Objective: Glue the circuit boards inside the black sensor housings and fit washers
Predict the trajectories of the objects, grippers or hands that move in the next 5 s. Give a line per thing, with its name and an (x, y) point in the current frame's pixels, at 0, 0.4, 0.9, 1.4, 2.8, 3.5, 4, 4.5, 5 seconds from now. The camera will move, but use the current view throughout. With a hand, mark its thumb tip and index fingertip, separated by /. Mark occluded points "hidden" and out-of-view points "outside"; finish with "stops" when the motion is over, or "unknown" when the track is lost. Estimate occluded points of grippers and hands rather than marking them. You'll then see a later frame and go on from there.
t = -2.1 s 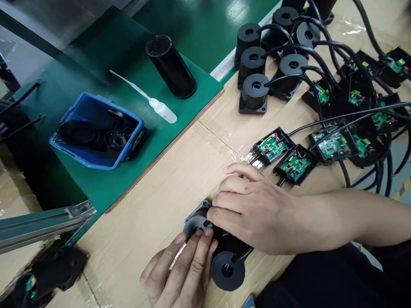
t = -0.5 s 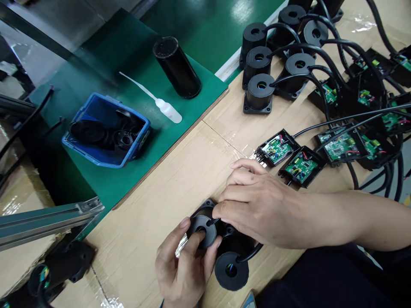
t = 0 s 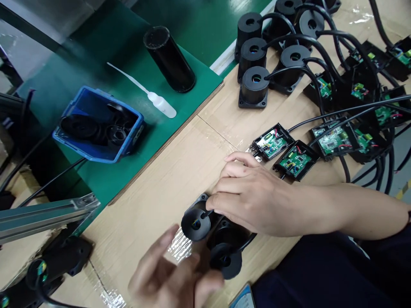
black sensor housing with cable and circuit box: (198, 221) (201, 222) (198, 220) (185, 194) (234, 117) stops
black sensor housing with cable and circuit box: (226, 255) (229, 256) (226, 259) (205, 229) (276, 96) stops
black sensor housing with cable and circuit box: hidden hidden hidden hidden (56, 269) (70, 253) (64, 257) (86, 254) (157, 210)
left hand: (220, 257)/(200, 256) (232, 258)/(225, 263) (238, 245)/(184, 241) (205, 218)/(175, 205) outside outside outside (85, 283)/(73, 265) (172, 253)/(159, 230)
right hand: (220, 202)/(216, 208) (217, 203)/(214, 205) (269, 239)/(249, 163) (301, 187)/(286, 152) outside outside outside unknown

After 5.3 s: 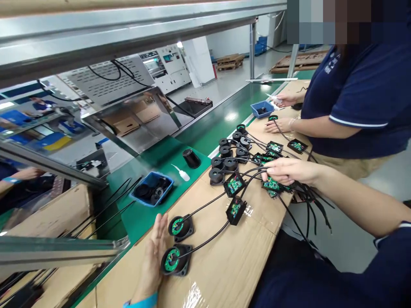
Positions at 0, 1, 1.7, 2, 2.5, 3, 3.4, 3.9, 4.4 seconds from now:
black sensor housing with cable and circuit box: (216, 176) (215, 178) (222, 169) stops
black sensor housing with cable and circuit box: (180, 227) (188, 224) (181, 227) (181, 236) (195, 249) (197, 243) stops
black sensor housing with cable and circuit box: (175, 260) hidden (183, 256) (183, 256) (207, 268) (215, 265) stops
white glue bottle with long nozzle: (184, 175) (184, 175) (184, 175) (184, 175) (184, 175) (184, 175) (182, 175) (185, 172) (200, 181)
left hand: (147, 238)/(158, 216) (219, 185)/(213, 157) (177, 213)/(186, 207) (180, 230)/(183, 224) (190, 243)/(194, 236) (151, 191)/(150, 187) (160, 187)/(158, 183) (166, 180)/(162, 177) (160, 182)/(158, 180)
right hand: (267, 170)/(260, 183) (303, 191)/(293, 172) (263, 218)/(251, 195) (243, 195)/(236, 187) (246, 202)/(238, 192) (189, 186)/(189, 177) (177, 179)/(179, 174) (178, 178)/(181, 175) (193, 187)/(194, 186)

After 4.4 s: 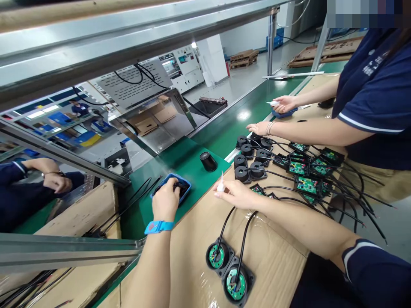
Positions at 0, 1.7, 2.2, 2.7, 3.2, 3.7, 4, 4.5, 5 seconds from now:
black sensor housing with cable and circuit box: (237, 284) (237, 284) (235, 292) (231, 299) (230, 299) (228, 299) stops
white glue bottle with long nozzle: (221, 187) (225, 186) (227, 204) (235, 227) (240, 254) (241, 259) stops
left hand: (179, 184)/(177, 183) (179, 278)/(173, 261) (244, 286)/(226, 274) (240, 299)/(220, 273) (240, 300)/(221, 285) (240, 301)/(222, 290) (239, 301)/(223, 291) (238, 301)/(223, 290) (239, 302)/(221, 293)
right hand: (214, 194)/(215, 192) (216, 191)/(221, 194) (222, 196)/(227, 199) (223, 225)/(233, 230) (227, 281)/(238, 264) (228, 289)/(238, 269) (225, 286)/(237, 266) (227, 292)/(238, 267) (227, 290)/(238, 269)

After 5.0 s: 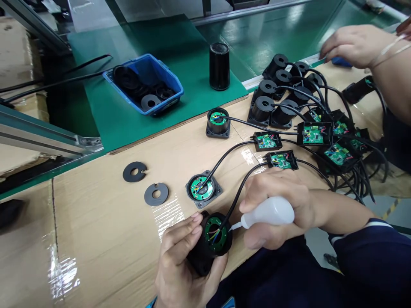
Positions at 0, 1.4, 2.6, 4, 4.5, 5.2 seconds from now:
black sensor housing with cable and circuit box: (202, 188) (202, 188) (198, 198) (199, 198) (206, 190) (206, 190)
black sensor housing with cable and circuit box: (212, 240) (214, 242) (221, 237) stops
white glue bottle with long nozzle: (270, 213) (265, 212) (261, 166) (252, 175) (257, 111) (200, 88)
black slotted washer: (157, 194) (157, 194) (157, 194) (157, 194) (157, 194) (140, 189)
left hand: (218, 240)/(203, 231) (221, 246)/(204, 227) (207, 196)/(195, 177) (211, 200)/(200, 179) (175, 195)/(157, 178) (146, 200)/(125, 176)
right hand: (239, 251)/(257, 221) (233, 248)/(246, 214) (238, 167)/(243, 162) (225, 182)/(235, 170) (268, 81)/(248, 99) (201, 89)/(205, 66)

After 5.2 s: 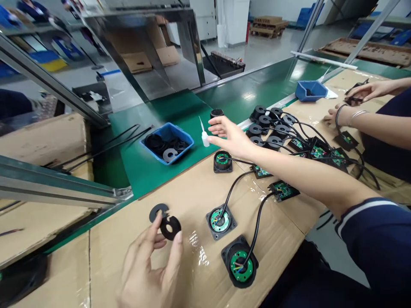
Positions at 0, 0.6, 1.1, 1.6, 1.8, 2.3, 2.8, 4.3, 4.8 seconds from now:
black sensor housing with cable and circuit box: (220, 221) (220, 221) (220, 221) (220, 221) (220, 221) (220, 221) (220, 221) (218, 228) (216, 228)
black sensor housing with cable and circuit box: (241, 264) (243, 263) (243, 259) (241, 260) (239, 261) (238, 261) (239, 260) (246, 267) (243, 272)
black slotted washer: (170, 227) (231, 251) (237, 257) (243, 262) (240, 263) (237, 261) (241, 263) (247, 270) (244, 276)
black slotted washer: (159, 213) (159, 213) (159, 213) (159, 213) (159, 213) (159, 213) (159, 213) (159, 213) (198, 232)
left hand: (176, 235)/(159, 217) (234, 261)/(215, 233) unknown
right hand: (207, 143)/(209, 128) (258, 252)/(257, 244) (264, 254)/(261, 245) (271, 279)/(263, 254) outside/(257, 278) (253, 287)/(259, 275) (257, 282)/(258, 280) (263, 291)/(263, 276) (267, 290)/(265, 276)

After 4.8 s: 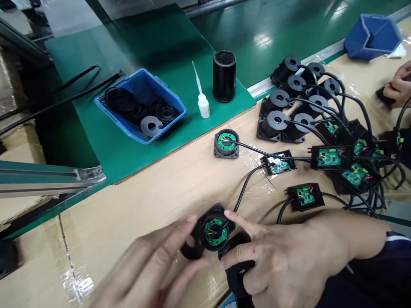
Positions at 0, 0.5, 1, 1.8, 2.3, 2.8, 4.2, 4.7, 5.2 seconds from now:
black sensor housing with cable and circuit box: (240, 269) (240, 271) (241, 276) (241, 270) (241, 270) (238, 271) (245, 276) (246, 276) (246, 280)
black slotted washer: (241, 275) (241, 277) (241, 278) (243, 275) (243, 275) (240, 277) (247, 281) (248, 282) (248, 286)
black slotted washer: (192, 242) (214, 228) (213, 233) (215, 231) (217, 234) (213, 231) (215, 229) (215, 234) (213, 234)
left hand: (197, 256)/(190, 216) (221, 242)/(218, 212) (212, 255)/(220, 230) (217, 252)/(220, 227) (211, 248)/(225, 233) (247, 296)/(257, 279) (216, 246)/(220, 253) unknown
right hand: outside/(270, 298) outside/(266, 295) (247, 302)/(237, 260) (235, 261)/(232, 242) (247, 259)/(231, 244) (248, 263)/(236, 248) (245, 292)/(233, 241) (237, 270)/(229, 234) (238, 274)/(229, 235)

